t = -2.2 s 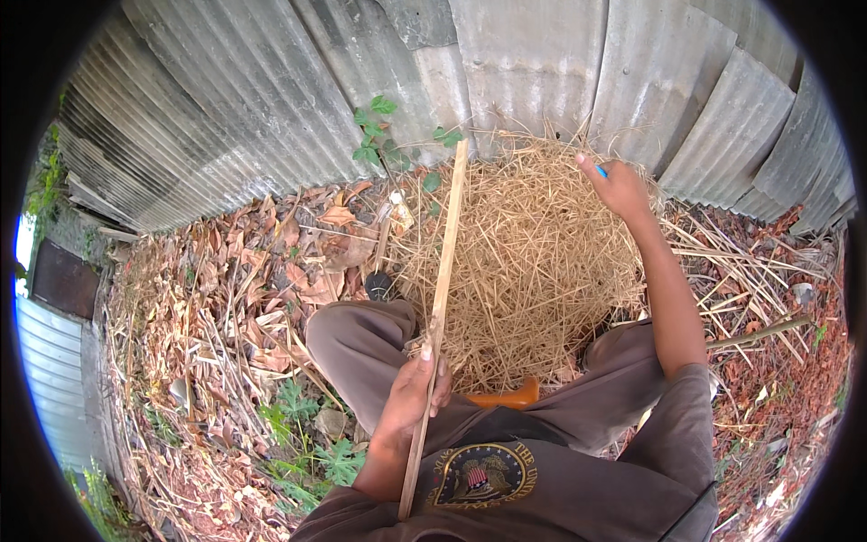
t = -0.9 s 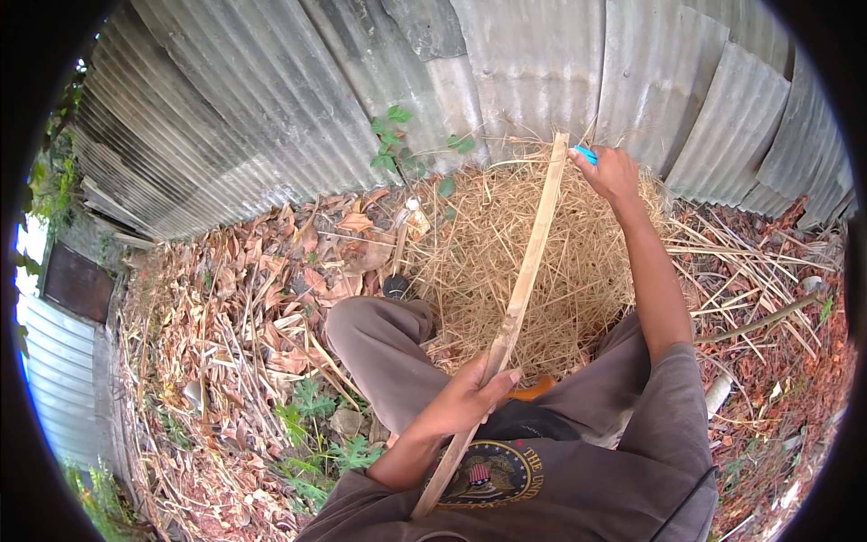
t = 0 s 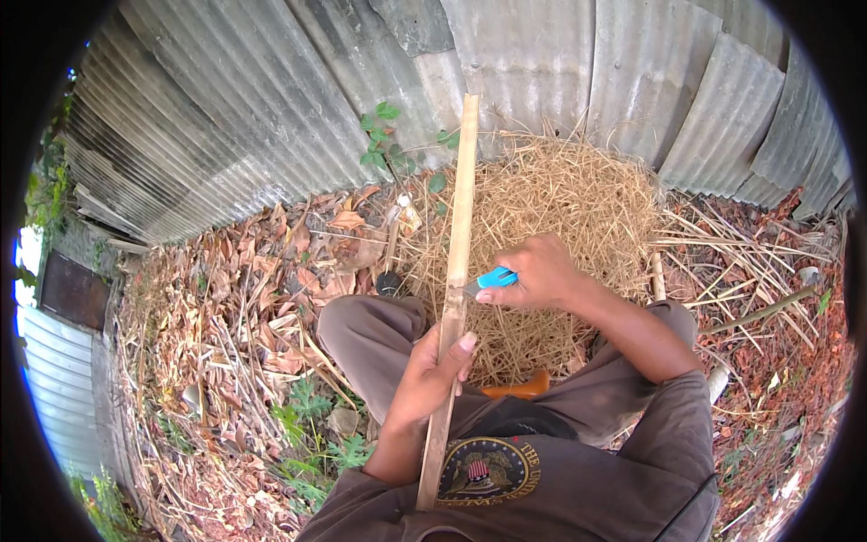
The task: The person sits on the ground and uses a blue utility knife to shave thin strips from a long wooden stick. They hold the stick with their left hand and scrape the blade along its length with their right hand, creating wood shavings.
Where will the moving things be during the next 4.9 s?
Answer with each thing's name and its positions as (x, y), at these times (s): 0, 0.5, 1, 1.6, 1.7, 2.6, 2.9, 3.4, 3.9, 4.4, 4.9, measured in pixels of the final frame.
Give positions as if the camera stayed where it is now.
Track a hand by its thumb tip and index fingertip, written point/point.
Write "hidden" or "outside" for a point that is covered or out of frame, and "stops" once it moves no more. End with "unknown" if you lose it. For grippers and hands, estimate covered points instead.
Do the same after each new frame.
long wooden stick: (455, 298) (457, 305) (498, 318) (463, 305) (463, 303) (525, 343) (469, 309) (464, 311) (462, 320) (463, 322) (479, 332)
blue utility knife: (497, 279) (493, 264) (593, 144) (504, 255) (505, 250) (634, 135) (531, 190) (494, 288) (491, 281) (493, 277) (543, 164)
left hand: (469, 333)/(473, 332) (478, 337)/(476, 336) (503, 376)/(504, 357) (481, 347)/(479, 330) (481, 344)/(478, 335) (509, 404)/(509, 375) (480, 350)/(473, 319) (469, 344)/(469, 312) (469, 352)/(460, 321) (470, 354)/(470, 326) (484, 374)/(479, 340)
right hand: (479, 304)/(515, 281) (474, 288)/(515, 265) (566, 128)/(589, 163) (485, 281)/(526, 256) (485, 276)/(524, 248) (615, 112)/(632, 143) (515, 199)/(539, 203) (478, 304)/(509, 279) (475, 297)/(509, 277) (477, 295)/(507, 272) (526, 163)/(555, 170)

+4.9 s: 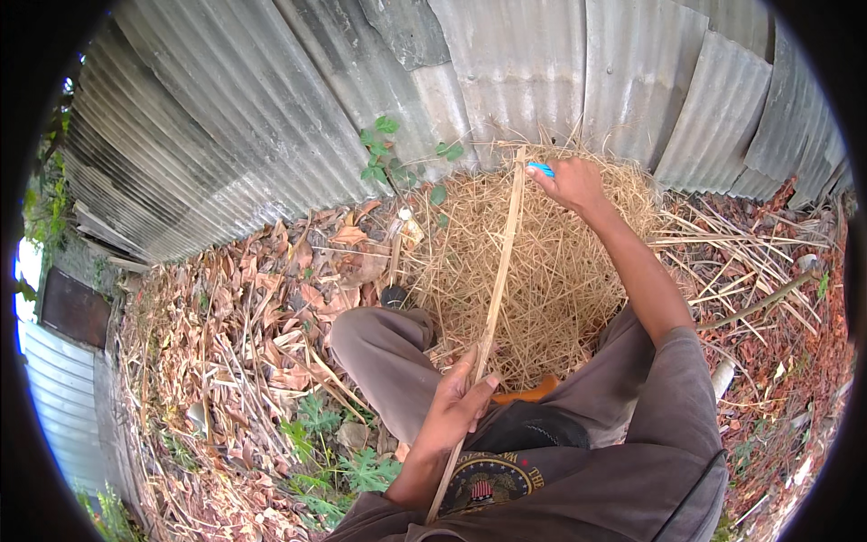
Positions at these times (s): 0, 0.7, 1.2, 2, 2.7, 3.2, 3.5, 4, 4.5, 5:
long wooden stick: (488, 336) (463, 325) (485, 325) (448, 312) (465, 312) (482, 324) (541, 363) (461, 318) (501, 321) (465, 306)
blue utility knife: (542, 169) (584, 153) (530, 202) (547, 190) (501, 252) (529, 190) (518, 222) (493, 290) (479, 314) (495, 283)
left hand: (495, 377)/(488, 344) (471, 350)/(463, 323) (493, 389)/(477, 335) (459, 344)/(461, 329) (479, 353)/(473, 334) (485, 364)/(491, 350) (509, 412)/(521, 399) (448, 338)/(472, 338) (494, 386)/(498, 378) (477, 339)/(482, 335)
right hand: (526, 170)/(554, 175) (567, 139)/(580, 164) (513, 209)/(543, 212) (518, 186)/(551, 210) (484, 272)/(518, 246) (511, 198)/(540, 191) (596, 115)/(607, 141) (476, 313)/(518, 295) (467, 315)/(508, 295) (476, 298)/(519, 280)

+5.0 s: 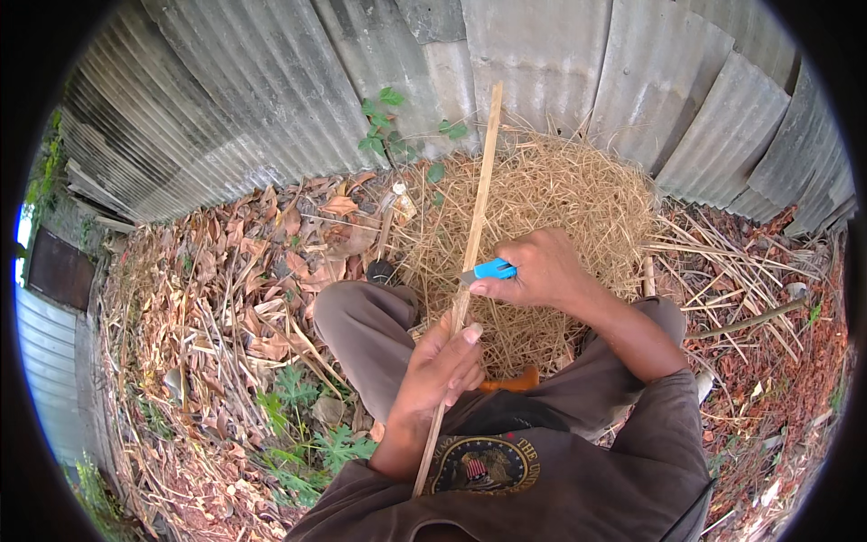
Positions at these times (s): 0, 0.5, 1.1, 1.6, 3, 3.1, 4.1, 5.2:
long wooden stick: (463, 291) (469, 291) (470, 296) (511, 340) (450, 299) (450, 298) (471, 311) (457, 287)
blue utility knife: (494, 270) (510, 227) (512, 225) (616, 141) (486, 270) (486, 270) (531, 183) (493, 267)
left hand: (473, 326)/(479, 322) (480, 335)/(483, 329) (483, 343)/(478, 342) (504, 397)/(506, 381) (457, 338)/(458, 316) (457, 337)/(458, 316) (471, 359)/(475, 341) (458, 326)/(451, 292)
right hand: (475, 283)/(519, 269) (486, 244)/(532, 239) (489, 247)/(529, 227) (592, 124)/(613, 155) (472, 295)/(510, 265) (472, 294)/(510, 262) (508, 198)/(540, 201) (476, 286)/(517, 272)

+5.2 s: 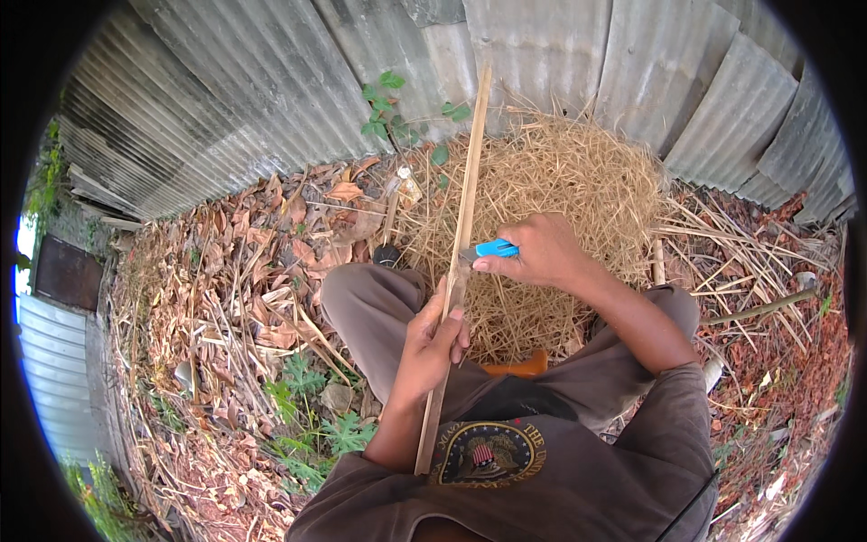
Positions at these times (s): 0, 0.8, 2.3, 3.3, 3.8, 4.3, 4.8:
long wooden stick: (459, 271) (458, 274) (491, 304) (452, 281) (462, 288) (479, 311) (450, 316)
blue utility knife: (496, 249) (485, 234) (564, 129) (488, 228) (490, 248) (541, 159) (568, 149)
left hand: (461, 311)/(453, 276) (465, 315)/(451, 274) (481, 366)/(475, 318) (455, 333)/(445, 289) (467, 350)/(449, 301) (473, 369)/(462, 324) (452, 364)/(444, 329)
right hand: (478, 269)/(520, 254) (472, 251)/(511, 222) (544, 131)/(577, 140) (472, 244)/(517, 228) (472, 274)/(513, 245) (508, 175)/(547, 180) (542, 141)/(573, 174)

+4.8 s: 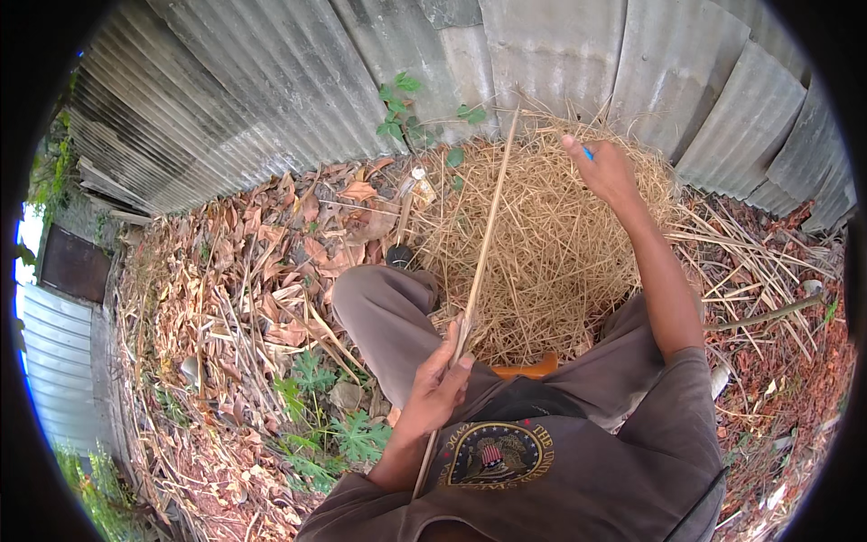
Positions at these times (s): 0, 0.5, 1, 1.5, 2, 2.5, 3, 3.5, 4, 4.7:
long wooden stick: (469, 314) (473, 293) (477, 303) (476, 294) (486, 300) (479, 300) (487, 299) (480, 312) (485, 286) (513, 309)
blue utility knife: (588, 153) (513, 235) (528, 199) (529, 208) (530, 208) (527, 215) (543, 171) (638, 128) (531, 217) (596, 132)
left hand: (469, 363)/(462, 327) (475, 332)/(466, 305) (478, 352)/(467, 320) (462, 328)/(489, 325) (461, 331)/(479, 358) (455, 326)/(474, 353) (464, 336)/(480, 367) (461, 352)/(474, 378) (488, 336)/(495, 330) (507, 371)/(513, 359)
right hand: (564, 145)/(592, 178) (491, 258)/(534, 243) (512, 200)/(552, 205) (510, 214)/(548, 222) (502, 233)/(545, 232) (502, 243)/(541, 229) (523, 184)/(560, 186) (610, 109)/(627, 150) (505, 239)/(544, 232) (574, 121)/(604, 151)

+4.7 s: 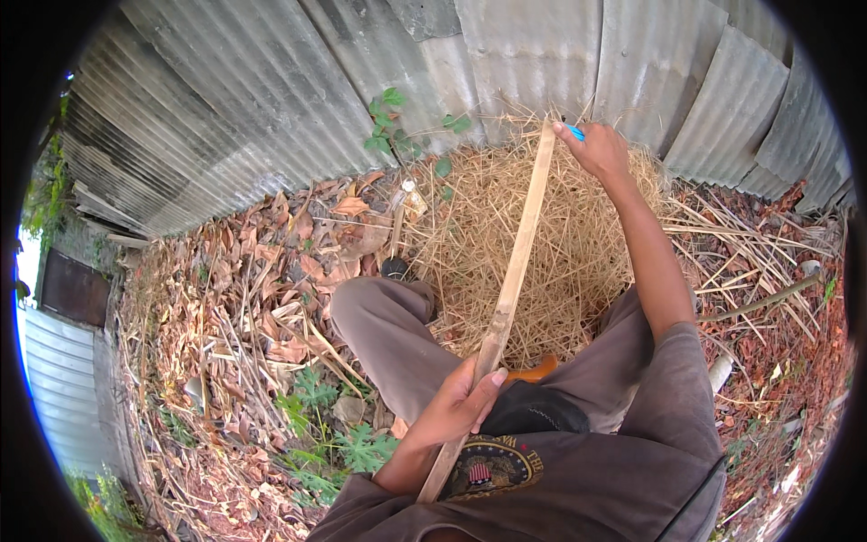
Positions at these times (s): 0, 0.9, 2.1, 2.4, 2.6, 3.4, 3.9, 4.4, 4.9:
long wooden stick: (503, 316) (470, 291) (468, 303) (470, 297) (476, 294) (480, 305) (526, 344) (471, 289) (476, 305)
blue utility knife: (576, 133) (514, 211) (564, 150) (505, 241) (512, 213) (536, 154) (526, 191) (512, 238) (531, 203)
left hand: (500, 377)/(506, 364) (484, 349)/(484, 338) (477, 367)/(478, 360) (479, 356)/(481, 345) (483, 351)/(488, 339) (483, 358)/(490, 336) (489, 399)/(501, 386) (450, 327)/(468, 345) (457, 343)/(470, 367)
right hand: (552, 124)/(586, 151) (491, 235)/(527, 225) (539, 141)/(563, 175) (486, 268)/(522, 243) (491, 244)/(528, 225) (514, 164)/(546, 161) (592, 116)/(612, 146) (494, 250)/(534, 249) (505, 219)/(543, 226)

